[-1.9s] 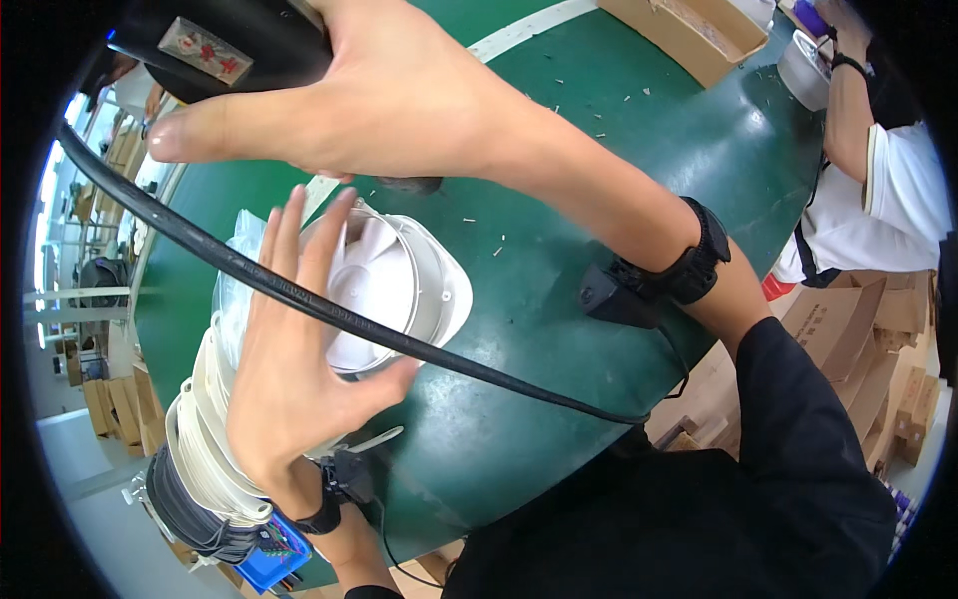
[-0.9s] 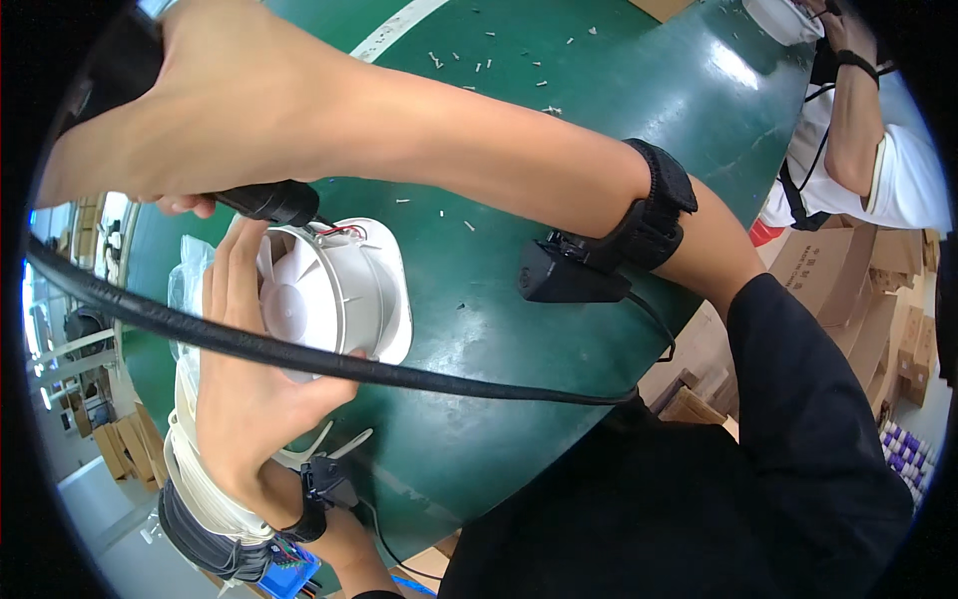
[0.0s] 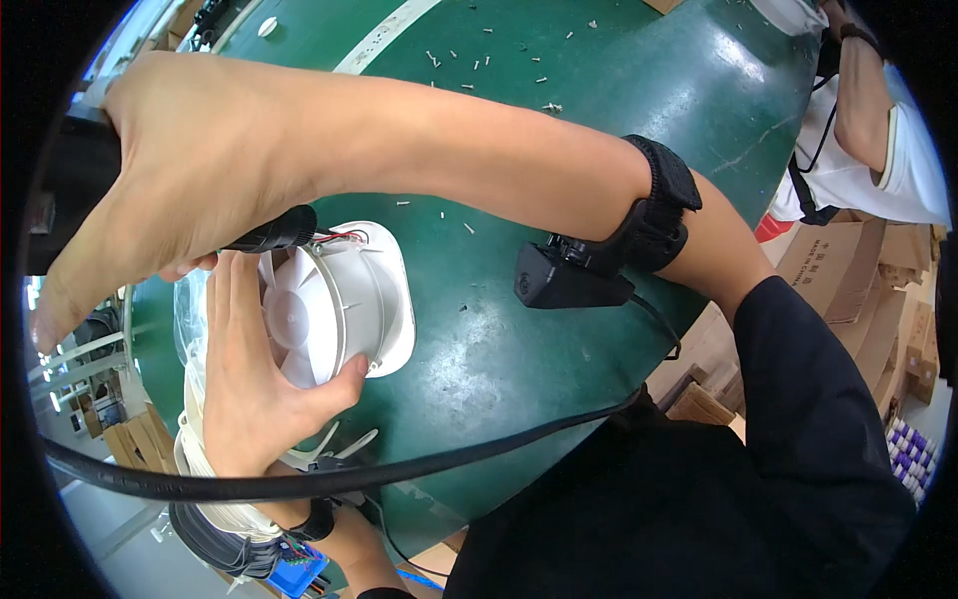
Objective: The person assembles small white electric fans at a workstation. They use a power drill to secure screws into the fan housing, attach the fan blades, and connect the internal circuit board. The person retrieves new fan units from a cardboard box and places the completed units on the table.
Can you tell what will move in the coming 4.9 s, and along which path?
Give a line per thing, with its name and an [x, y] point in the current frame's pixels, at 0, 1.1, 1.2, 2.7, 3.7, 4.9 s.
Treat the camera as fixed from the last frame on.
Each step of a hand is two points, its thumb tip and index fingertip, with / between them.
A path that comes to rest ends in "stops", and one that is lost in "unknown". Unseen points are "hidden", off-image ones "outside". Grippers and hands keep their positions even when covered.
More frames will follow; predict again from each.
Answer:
black corded electric screwdriver: [165, 202] [113, 79] [98, 95] hidden hidden [200, 8]
white fan housing with blades: [332, 304] [321, 289] [318, 294] [219, 156] [260, 97] [278, 73]
left hand: [343, 362]/[281, 254] [349, 395]/[240, 239] [354, 401]/[238, 244] [203, 169]/[163, 134] [271, 110]/[220, 77] [293, 89]/[237, 49]
right hand: [97, 353]/[185, 277] [57, 253]/[117, 162] [56, 253]/[118, 160] unknown

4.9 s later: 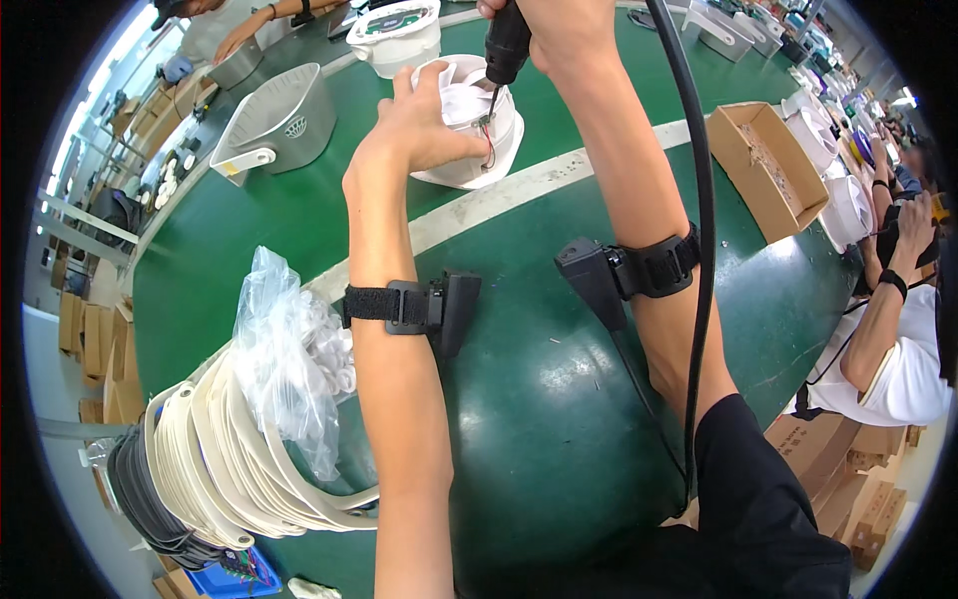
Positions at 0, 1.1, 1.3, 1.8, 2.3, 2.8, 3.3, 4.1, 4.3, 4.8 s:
black corded electric screwdriver: [513, 22] [686, 27] [644, 51] [574, 67] [572, 72] [571, 81] [571, 82] [587, 73] [575, 75] [578, 76]
white fan housing with blades: [469, 123] [488, 171] stops
left hand: [479, 152]/[440, 66] [478, 242]/[432, 100] [505, 186]/[457, 80] [512, 201]/[457, 93] stops

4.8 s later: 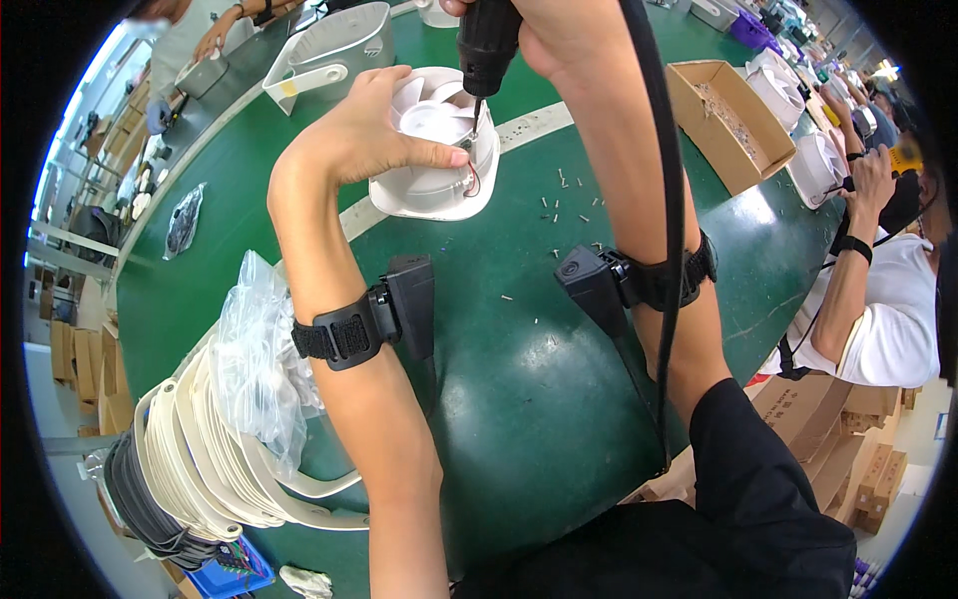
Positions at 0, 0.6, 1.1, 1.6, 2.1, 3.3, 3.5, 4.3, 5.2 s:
black corded electric screwdriver: [491, 30] [538, 27] [479, 34] [467, 44] [470, 41] [488, 33] [576, 7] [711, 359] [728, 291]
white fan housing with blades: [436, 144] [437, 141] [430, 144] [436, 143] [445, 140] [457, 134] [469, 125] [709, 69] [709, 69]
left hand: [457, 163]/[407, 75] [463, 171]/[407, 74] [440, 180]/[408, 82] [443, 177]/[407, 79] [446, 175]/[414, 77] [451, 175]/[430, 74] [443, 163]/[450, 117] [392, 187]/[332, 79] [537, 476]/[510, 390]

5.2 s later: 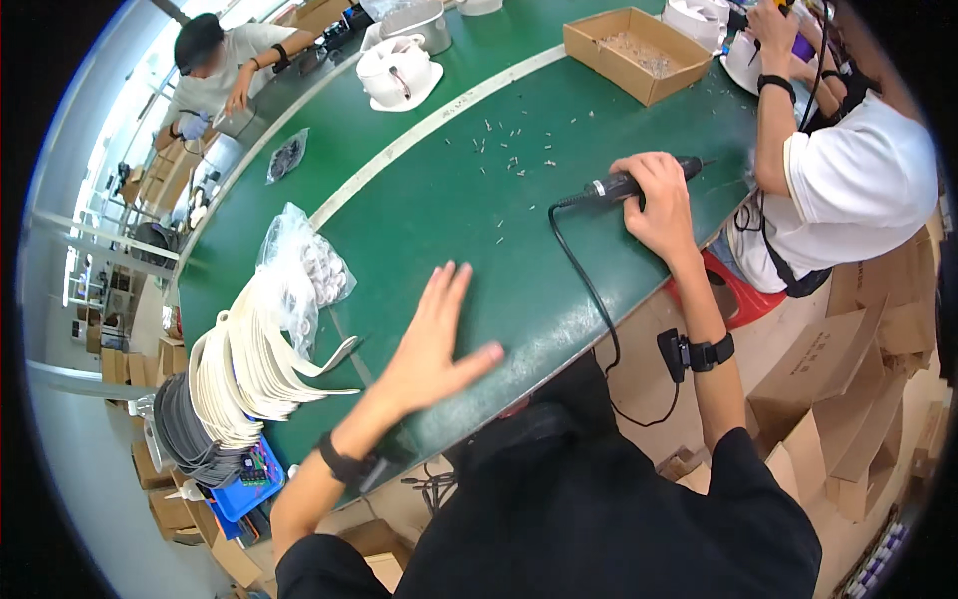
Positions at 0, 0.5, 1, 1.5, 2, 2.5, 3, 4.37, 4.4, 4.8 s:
black corded electric screwdriver: [653, 177] [662, 177] [646, 185] [633, 181] [638, 180] [638, 182] [636, 182] [651, 155] stops
bunch of small screws: [512, 150] [542, 155] [513, 149] [507, 148] [568, 138] [545, 147] hidden hidden hidden hidden
left hand: [492, 344]/[463, 270] [536, 147]/[516, 111] [497, 110]/[481, 90] [530, 93]/[532, 80] [599, 135]/[607, 119] [563, 162]/[529, 109] [562, 96]/[551, 69] [578, 110]/[572, 86] [587, 112]/[583, 91] [502, 34]/[495, 38]
right hand: [638, 194]/[622, 170] [648, 186]/[643, 171] [625, 201]/[625, 190] [618, 204]/[612, 190] [623, 206]/[618, 190] [623, 204]/[617, 190] [624, 204]/[617, 191] [711, 320]/[719, 290] [705, 346]/[713, 320] [688, 572]/[677, 573]

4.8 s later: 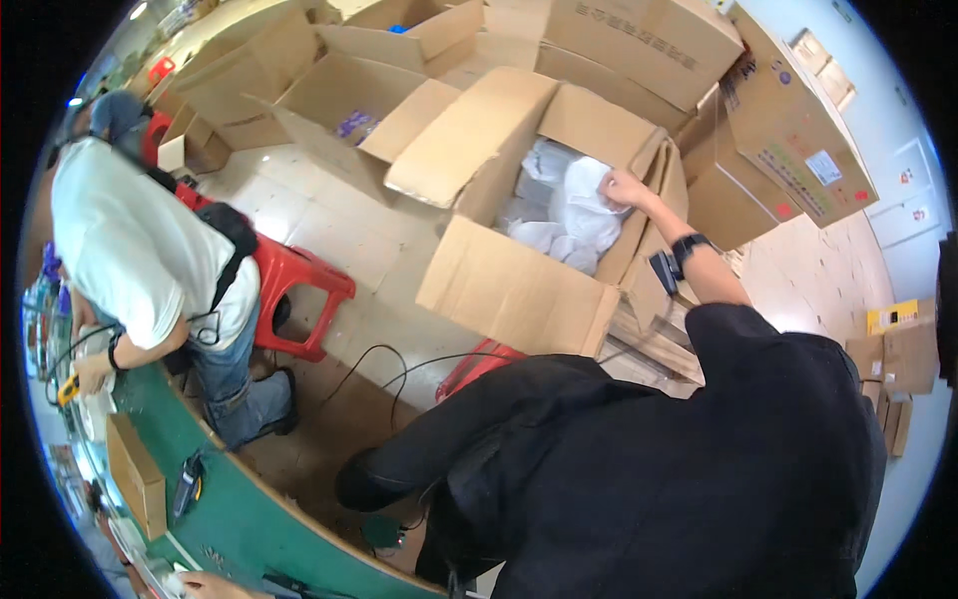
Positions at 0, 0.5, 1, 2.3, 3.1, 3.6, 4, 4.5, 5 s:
silver fan with white stand: hidden hidden hidden hidden [585, 195] [674, 183] [573, 200] [443, 595] outside
white wrapping bag: hidden hidden hidden [539, 215] [576, 189] [560, 187] hidden hidden hidden
loose white wrapping bag: [590, 202] [600, 224] [565, 258] [565, 258] hidden hidden hidden hidden hidden
left hand: [175, 570]/[182, 571] [227, 543]/[242, 553] [249, 557]/[261, 569] [298, 563]/[292, 568] [520, 190]/[519, 208] [524, 216]/[520, 230] [464, 200]/[452, 181] [530, 594]/outside outside
right hand: [596, 186]/[601, 199] [558, 265]/[554, 236] [544, 175]/[544, 170] [538, 237]/[551, 202] [626, 162]/[607, 164] [722, 155]/[681, 139] [647, 210]/[572, 150] [537, 494]/outside [326, 594]/outside

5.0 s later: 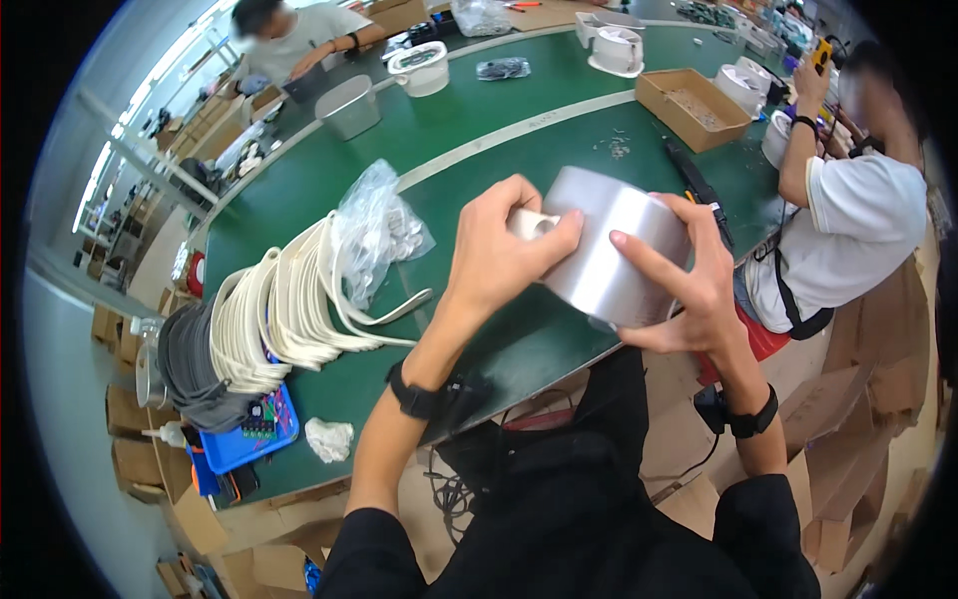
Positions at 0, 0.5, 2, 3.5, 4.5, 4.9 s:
silver fan with white stand: [614, 247] [583, 240] [595, 244] [584, 258] [580, 231] [580, 218]
cream fan carrying strap: [528, 223] [471, 183] [255, 205] [302, 302] stops
white fan carrying strap: hidden hidden [524, 165] hidden [520, 268] [494, 240]
left hand: [569, 221]/[529, 225] [432, 142]/[447, 151] [249, 248]/[241, 232] [524, 291]/[534, 220] [538, 289]/[513, 262] [542, 284]/[530, 271]
right hand: [628, 312]/[609, 238] [592, 302]/[582, 242] [637, 265]/[658, 205] [646, 254]/[631, 255] [554, 289]/[556, 247] [547, 262]/[559, 225]

